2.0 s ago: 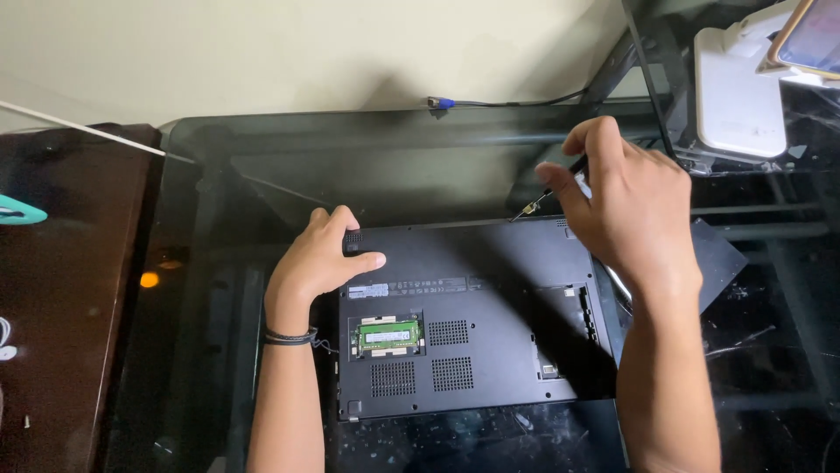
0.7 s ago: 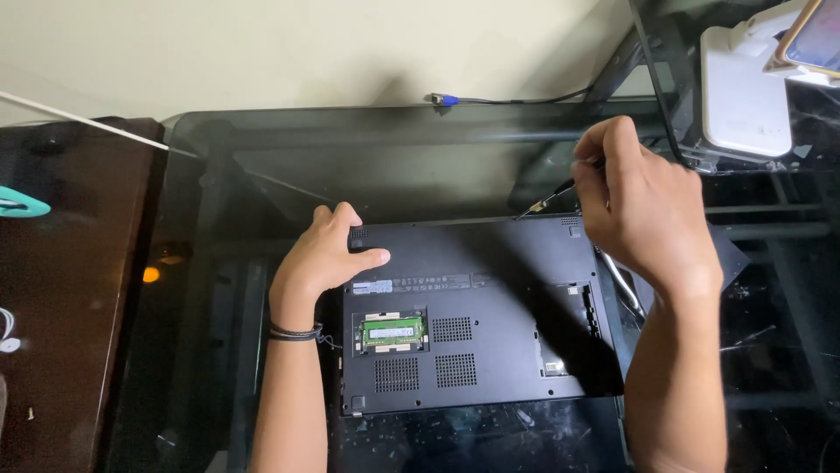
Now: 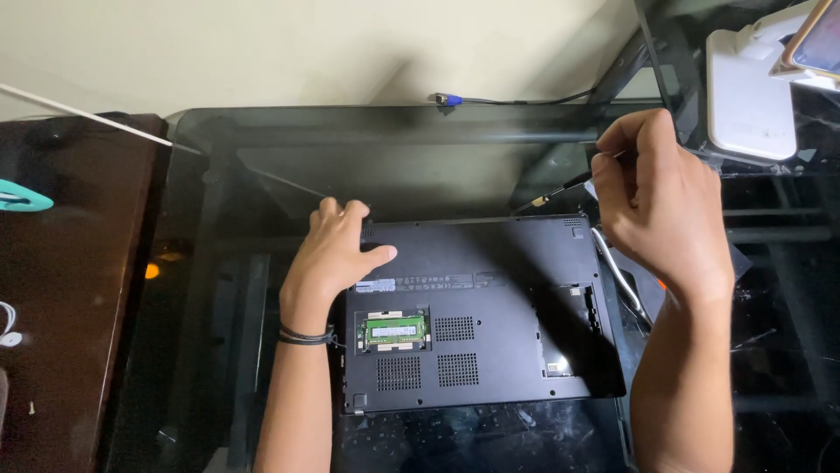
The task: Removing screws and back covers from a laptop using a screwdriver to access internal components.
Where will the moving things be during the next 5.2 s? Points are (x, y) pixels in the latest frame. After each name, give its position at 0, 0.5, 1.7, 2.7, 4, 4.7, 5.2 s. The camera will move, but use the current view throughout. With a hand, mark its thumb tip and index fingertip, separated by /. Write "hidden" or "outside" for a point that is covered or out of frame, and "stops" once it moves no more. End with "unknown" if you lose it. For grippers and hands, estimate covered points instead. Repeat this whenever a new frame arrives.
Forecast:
black precision screwdriver: (572, 183) (547, 183) (449, 207) (424, 187) (417, 179) (422, 180) (424, 187)
left hand: (393, 248)/(368, 215) (444, 220)/(448, 218) (400, 246)/(409, 225) stops
right hand: (605, 163)/(617, 146) (594, 160)/(610, 147) (461, 196)/(462, 192) (415, 158)/(424, 152) (431, 160)/(412, 148) (435, 166)/(418, 149) (430, 158)/(430, 151)

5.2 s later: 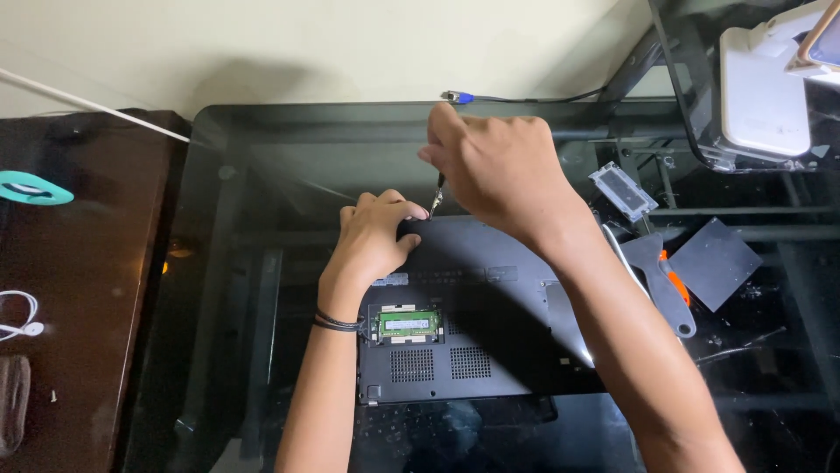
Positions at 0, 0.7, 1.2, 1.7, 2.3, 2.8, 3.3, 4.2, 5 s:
black precision screwdriver: (440, 181) (442, 180) (447, 176) (452, 179) (485, 169) (479, 182) (395, 258) hidden hidden
left hand: (414, 238)/(422, 220) (414, 239)/(423, 219) (413, 240)/(422, 219) (419, 238)/(422, 218) (417, 216)/(418, 222) (444, 212)/(454, 195) (364, 231)/(363, 214) (366, 240)/(385, 210) (330, 222)/(351, 218)
right hand: (446, 152)/(446, 145) (451, 160)/(446, 144) (453, 173)/(448, 146) (468, 159)/(460, 142) (513, 143)/(522, 130) (504, 160)/(509, 142) (410, 242)/(408, 237) (350, 262)/(345, 253) (342, 250)/(337, 254)

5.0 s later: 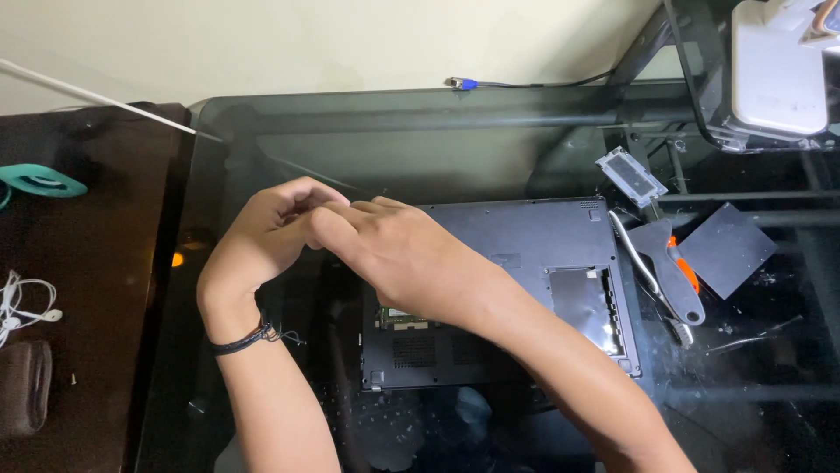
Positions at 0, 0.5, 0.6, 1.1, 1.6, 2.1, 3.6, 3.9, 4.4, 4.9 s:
black precision screwdriver: hidden hidden hidden hidden hidden hidden (493, 174) (485, 178) (462, 170) (374, 197)
left hand: (330, 212)/(351, 208) (337, 218)/(351, 223) (335, 218)/(350, 222) (337, 225)/(348, 227) (332, 218)/(346, 236) (331, 221)/(339, 238) (386, 224)/(396, 223) (432, 208)/(441, 198) (375, 204)/(396, 180) (353, 236)/(355, 221)
right hand: (339, 238)/(334, 242) (337, 226)/(344, 221) (344, 220)/(344, 227) (332, 232)/(346, 231) (357, 234)/(348, 234) (341, 225)/(350, 224) (526, 140)/(544, 126) (514, 143)/(529, 129) (491, 153)/(500, 142) (381, 180)/(384, 182)

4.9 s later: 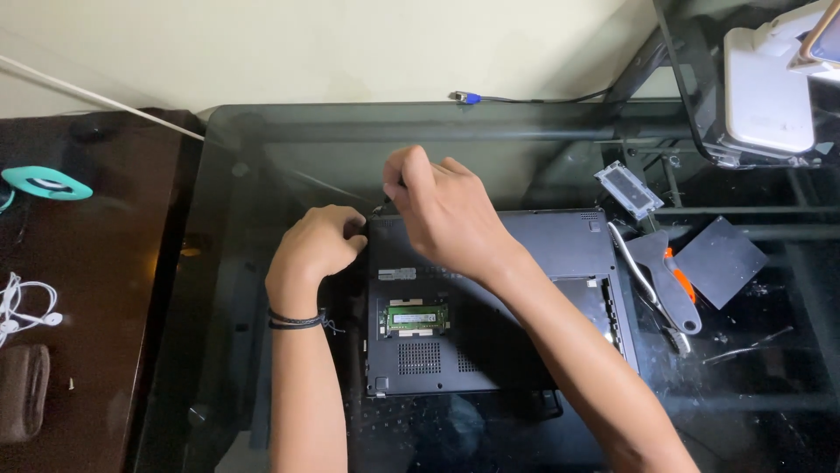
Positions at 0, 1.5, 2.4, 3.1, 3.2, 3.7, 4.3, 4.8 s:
black precision screwdriver: (387, 201) (368, 188) hidden hidden hidden (357, 186) (361, 165) (381, 169)
left hand: (361, 240)/(362, 226) (361, 172)/(351, 172) (368, 182)/(359, 198) (370, 196)/(364, 197) (370, 194)/(363, 195) (369, 195)/(366, 192) (364, 198)/(368, 190) (343, 206)/(364, 184)
right hand: (394, 185)/(397, 187) (347, 164)/(334, 149) (346, 162)/(343, 145) (353, 161)/(349, 138) (362, 172)/(345, 142) (358, 154)/(352, 139) (370, 158)/(354, 137) (391, 136)/(385, 124)

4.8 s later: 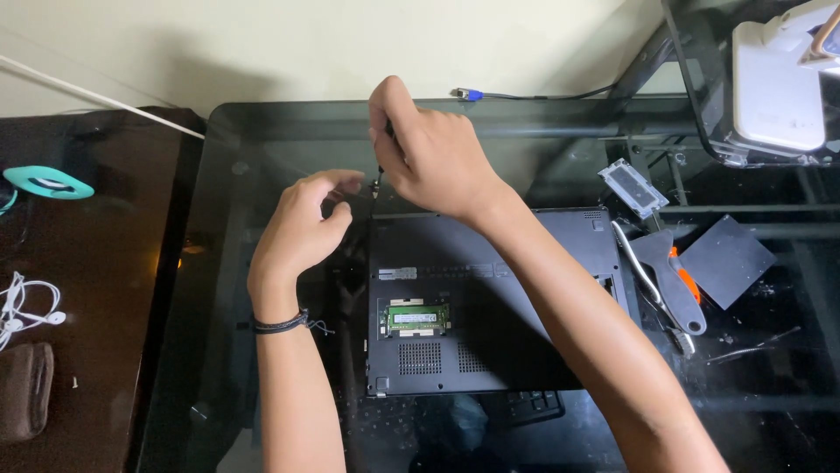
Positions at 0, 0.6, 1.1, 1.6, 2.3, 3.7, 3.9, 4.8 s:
black precision screwdriver: (381, 168) (454, 147) (487, 170) (559, 162) (639, 205) (608, 183) (610, 186) (616, 215)
left hand: (343, 205)/(365, 183) (370, 210)/(379, 203) (445, 198)/(445, 193) (449, 213)/(446, 180) (440, 242)/(433, 220) (428, 240)/(405, 213) (423, 238)/(405, 213) (414, 244)/(398, 217)
right hand: (391, 135)/(385, 123) (480, 104)/(497, 109) (511, 129)/(525, 130) (592, 140)/(599, 139) (661, 215)/(673, 217) (617, 207)/(621, 197) (627, 207)/(632, 209) (631, 244)/(643, 253)

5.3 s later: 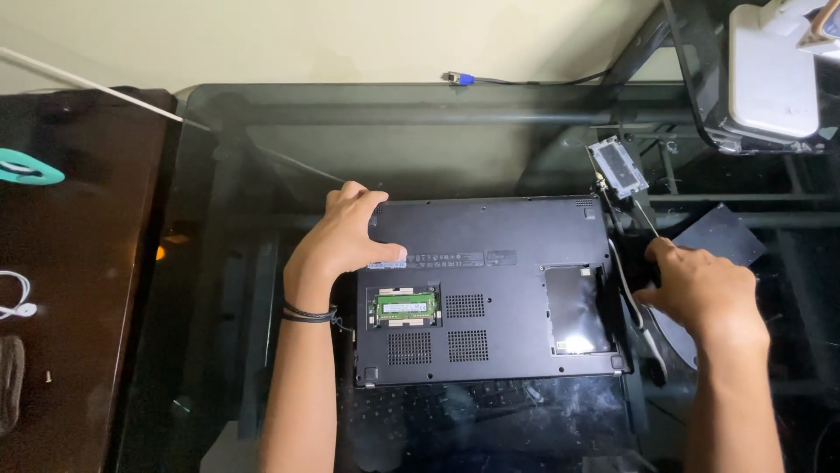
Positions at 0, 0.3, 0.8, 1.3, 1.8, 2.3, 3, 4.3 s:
gray flat pry tool: (675, 334) (690, 345) (673, 355) (679, 357) (677, 357) hidden hidden (630, 291)
orange-handled screwdriver: (660, 242) (663, 247) (674, 250) (676, 252) (674, 246) (697, 273) (678, 242) (678, 228)
left hand: (403, 257)/(384, 201) (401, 261)/(371, 194) (402, 261)/(368, 208) (401, 266)/(369, 203) (401, 268)/(373, 207) (401, 266)/(373, 208) (402, 268)/(376, 212) (401, 238)/(351, 202)
right hand: (636, 293)/(655, 261) (630, 312)/(652, 271) (636, 308)/(648, 275) (645, 303)/(657, 262) (652, 304)/(659, 264) (647, 297)/(646, 258) (623, 288)/(645, 245) (619, 257)/(623, 259)

